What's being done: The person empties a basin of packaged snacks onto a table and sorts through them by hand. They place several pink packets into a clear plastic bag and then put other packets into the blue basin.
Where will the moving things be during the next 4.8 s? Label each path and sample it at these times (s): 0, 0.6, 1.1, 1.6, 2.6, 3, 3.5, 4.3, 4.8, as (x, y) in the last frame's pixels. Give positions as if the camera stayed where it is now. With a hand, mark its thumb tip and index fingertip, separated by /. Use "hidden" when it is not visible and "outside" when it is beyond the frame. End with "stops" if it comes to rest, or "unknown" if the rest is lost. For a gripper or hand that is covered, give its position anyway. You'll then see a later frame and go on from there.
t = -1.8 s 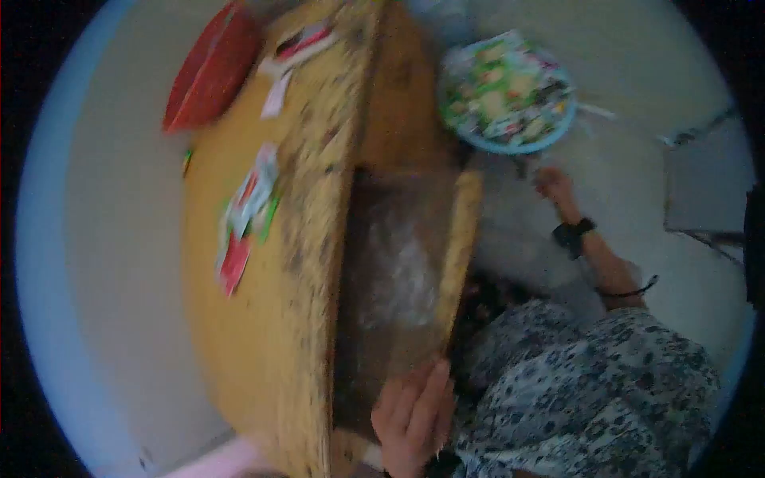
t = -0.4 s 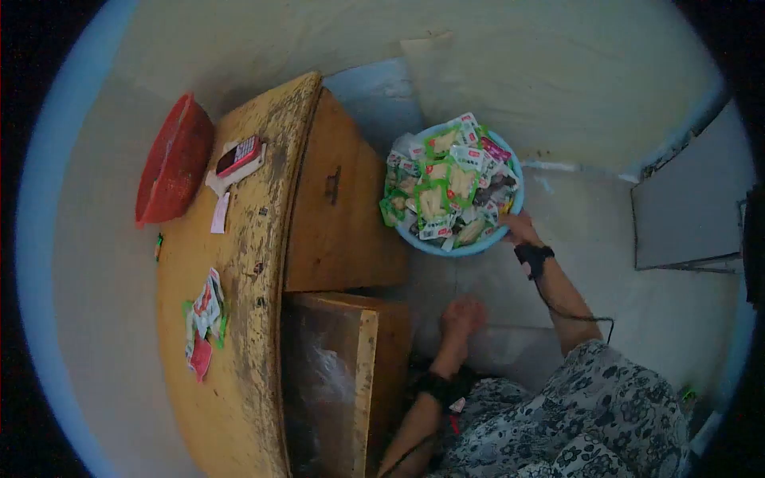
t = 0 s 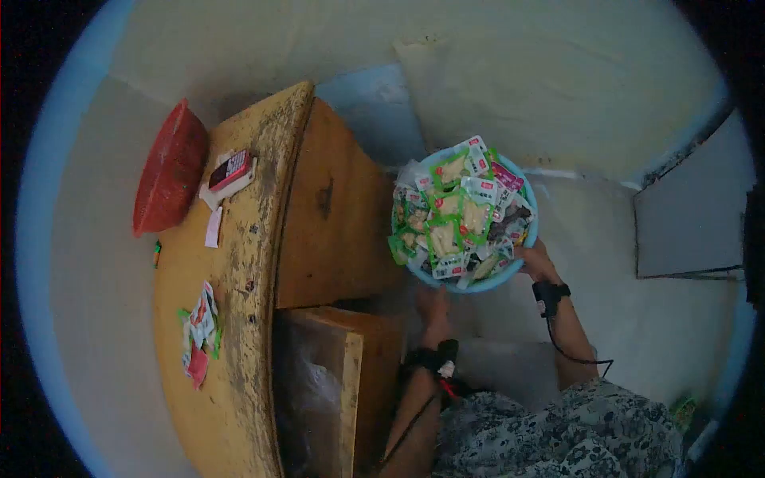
light blue plastic basin: (466, 222) (461, 218) (457, 222) (456, 225) (314, 459) outside outside outside (167, 455)
heap of packaged snacks: (461, 215) (456, 211) (451, 215) (451, 217) outside outside outside outside outside
left hand: (444, 283)/(437, 280) (426, 271)/(421, 264) (430, 274)/(424, 272) (423, 271)/(414, 270) outside outside outside outside unknown
right hand: (510, 248)/(512, 228) (509, 161)/(514, 164) (511, 171)/(511, 174) (516, 179)/(517, 184) (344, 392)/(307, 361) (171, 404)/(178, 397) (240, 357)/(217, 320) (255, 439)/(206, 422) (70, 386)/(93, 371)

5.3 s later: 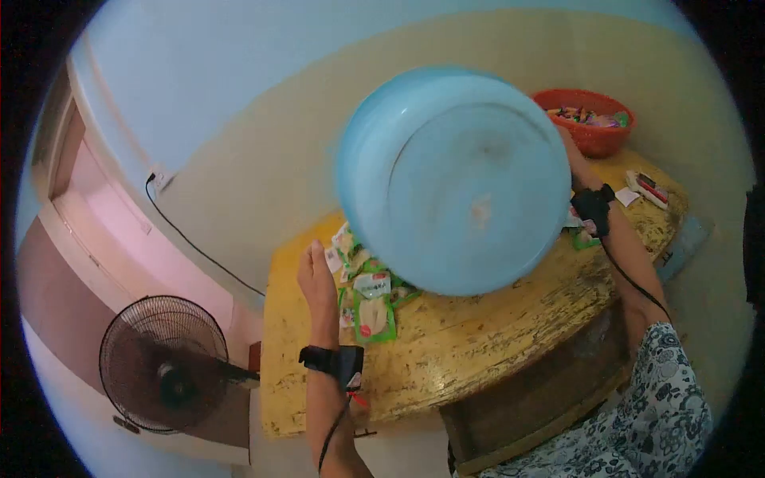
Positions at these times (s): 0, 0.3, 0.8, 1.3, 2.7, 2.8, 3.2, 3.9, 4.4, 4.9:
light blue plastic basin: (454, 182) (469, 181) (483, 175) (474, 135) (285, 314) (289, 314) (300, 315) stops
heap of packaged snacks: (373, 281) (373, 281) (386, 254) (420, 248) (496, 205) stops
large bunch of clear plastic bags: hidden hidden hidden hidden (435, 199) (435, 199) (435, 199) (435, 199) (439, 184) (396, 187)
small crumpled clear plastic bag: hidden hidden hidden hidden (570, 235) (570, 235) (570, 235) (570, 235) (557, 241) (555, 239)
left hand: (316, 242)/(328, 251) (320, 272)/(317, 271) (374, 243)/(367, 236) (400, 219)/(397, 212) (236, 378)/(242, 350) (253, 393)/(253, 378) (292, 413)/(264, 404) (512, 220)/(448, 155) (453, 210)/(424, 196) (408, 220)/(395, 204)
right hand: (536, 123)/(522, 125) (545, 143)/(537, 149) (579, 154)/(566, 155) (563, 137)/(549, 133) (326, 325)/(321, 310) (325, 344)/(322, 332) (368, 369)/(344, 343) (557, 273)/(565, 216) (568, 278)/(567, 253) (601, 238)/(605, 228)

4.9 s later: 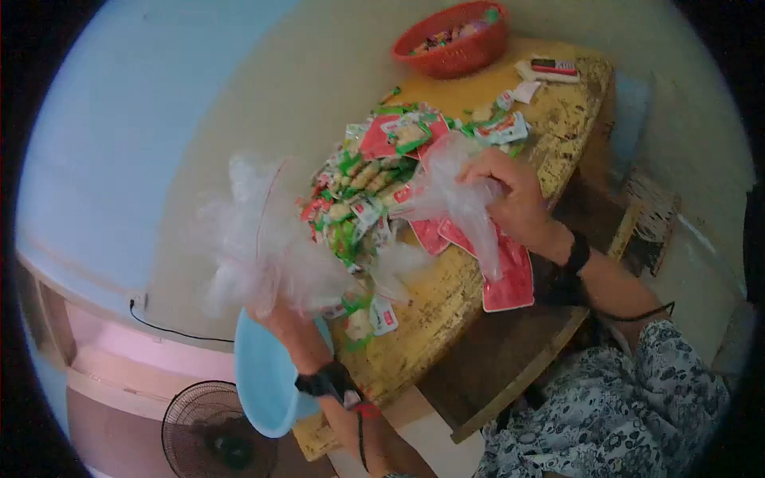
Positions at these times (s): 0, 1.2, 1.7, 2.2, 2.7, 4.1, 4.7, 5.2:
heap of packaged snacks: (373, 191) (373, 191) (373, 191) (373, 191) (373, 191) (373, 191) (347, 211) (350, 195)
large bunch of clear plastic bags: (265, 245) (510, 356) (511, 347) (496, 344) (522, 325) (485, 355) stops
clear plastic zip bag: (397, 265) (397, 265) (397, 265) (397, 265) (397, 265) (364, 293) (407, 322) (390, 246)
pink snack packet: (509, 277) (509, 277) (509, 277) (509, 277) (521, 198) (477, 185) (458, 185) (442, 159)
pink snack packet: (461, 235) (461, 235) (461, 235) (461, 235) (461, 235) (447, 226) (421, 220) (402, 191)
left hand: (282, 272)/(267, 265) (482, 369)/(481, 358) (488, 379)/(473, 351) (531, 364)/(520, 334) (515, 353)/(501, 318) (362, 321)/(349, 308) (389, 339)/(374, 303) (374, 268)/(368, 252)
right hand: (476, 194)/(472, 183) (532, 322)/(505, 308) (551, 305)/(541, 289) (534, 306)/(525, 293) (535, 261)/(539, 242) (476, 247)/(479, 239) (437, 254)/(412, 246) (420, 211)/(400, 211)

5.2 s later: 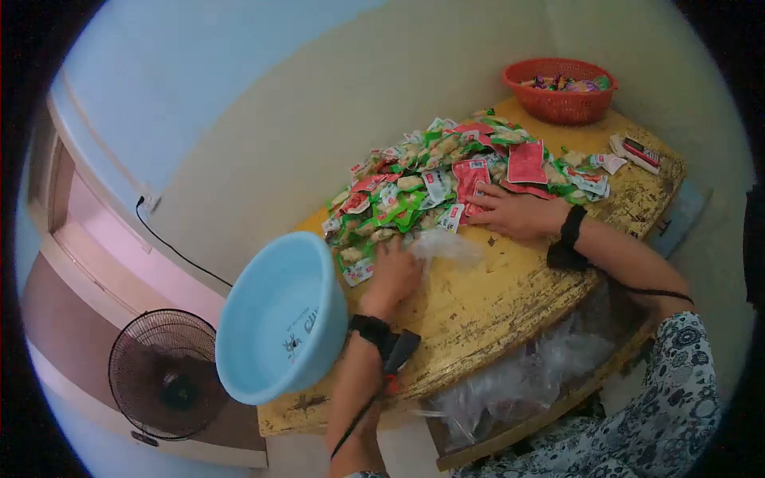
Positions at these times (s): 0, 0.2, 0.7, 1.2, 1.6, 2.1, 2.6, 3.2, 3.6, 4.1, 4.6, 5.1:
clear plastic zip bag: (442, 251) (446, 254) (473, 248) (479, 277) (489, 289) (451, 248) (468, 309) (492, 304) (468, 306) (454, 308) (466, 296) (468, 285)
pink snack packet: (528, 190) (535, 199) (554, 218) (554, 218) (554, 218) (554, 218) (554, 218) (554, 218) (554, 218) (554, 218) (554, 218) (547, 227)
pink snack packet: (480, 203) (481, 207) (496, 219) (510, 231) stops
left hand: (418, 266)/(416, 248) (422, 259)/(421, 251) (455, 256)/(452, 265) (438, 299)/(423, 282) (478, 279)/(475, 260) (409, 240)/(413, 237) (394, 358)/(388, 350) (479, 335)/(475, 316) (427, 341)/(405, 328) (408, 352)/(382, 323) (388, 279)/(390, 266) (502, 308)/(489, 311)
right hand: (493, 229)/(473, 221) (493, 238)/(472, 227) (504, 220)/(493, 196) (528, 207)/(523, 206) (509, 235)/(500, 227) (502, 240)/(493, 222) (503, 250)/(511, 249) (507, 252)/(517, 247) (507, 253)/(502, 229) (436, 359)/(413, 330) (443, 360)/(426, 333) (566, 221)/(561, 198)

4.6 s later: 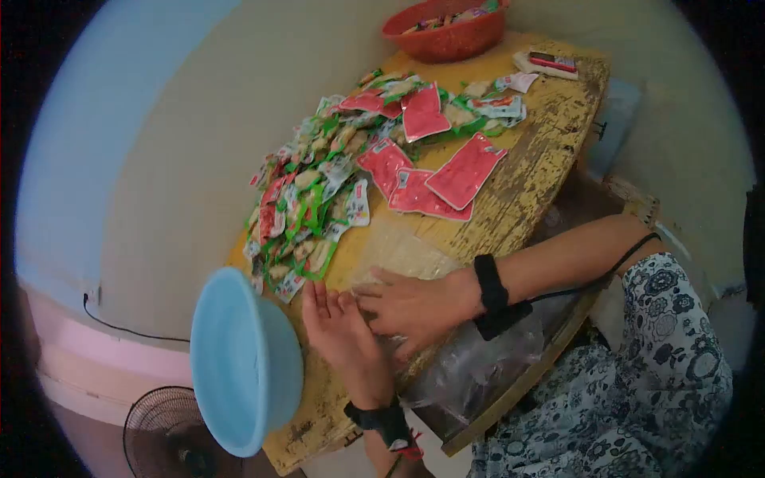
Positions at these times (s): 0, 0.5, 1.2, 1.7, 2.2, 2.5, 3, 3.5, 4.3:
clear plastic zip bag: (400, 275) (394, 267) (387, 254) (378, 263) (369, 271) (362, 313) (366, 351) (371, 306) (383, 326)
pink snack packet: (466, 171) (463, 174) (473, 207) (468, 220) (395, 286) (381, 317) (382, 359) (380, 307) (387, 342)
left hand: (305, 294)/(306, 277) (438, 281)/(425, 288) (456, 259)/(439, 270) (429, 278)/(425, 281) (438, 307)/(429, 298) (433, 323)/(424, 318) (433, 338)/(420, 329) (377, 400)/(364, 399) (374, 313)/(364, 312)
right hand: (399, 351)/(372, 330) (483, 160)/(470, 136) (499, 196)/(501, 179) (500, 200)/(507, 196) (438, 266)/(440, 256) (406, 269)/(404, 256) (433, 319)/(417, 307) (434, 275)/(421, 259) (446, 299)/(409, 308)

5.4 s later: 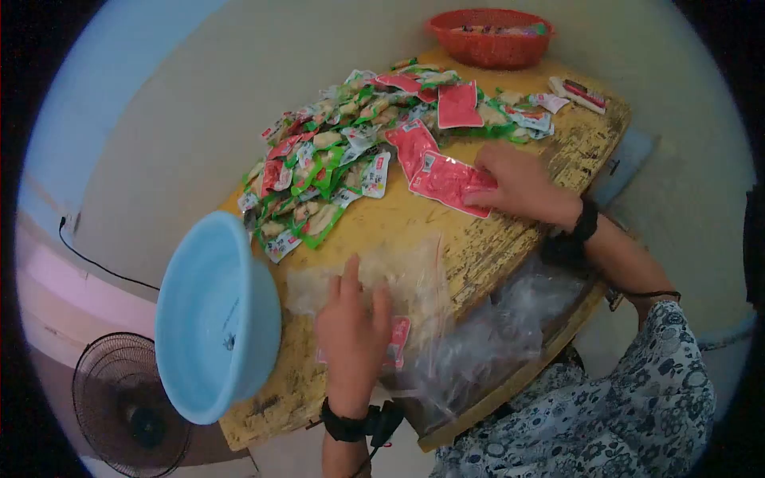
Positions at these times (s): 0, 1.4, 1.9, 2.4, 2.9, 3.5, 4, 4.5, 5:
pink snack packet: (380, 342) (372, 335) (372, 335) (385, 336) (382, 331) (397, 311) stops
pink snack packet: (453, 184) (506, 302) (493, 276) (417, 268) (375, 288) (369, 269) (375, 273) stops
pink snack packet: (414, 148) (414, 148) (414, 148) (414, 148) (414, 148) (416, 157) (452, 165) (446, 321) (517, 234)
left hand: (380, 288)/(355, 259) (475, 345)/(451, 313) (427, 328)/(421, 321) (466, 304)/(464, 298) (446, 317)/(421, 284) (423, 319)/(386, 278) (376, 344)/(333, 306) (430, 342)/(388, 301) (446, 304)/(398, 273)
right hand: (475, 197)/(487, 169) (533, 266)/(522, 247) (530, 245)/(529, 243) (460, 258)/(460, 253) (431, 240)/(428, 227) (421, 167)/(412, 121) (466, 165)/(471, 147) (495, 281)/(479, 245) (572, 206)/(567, 185)

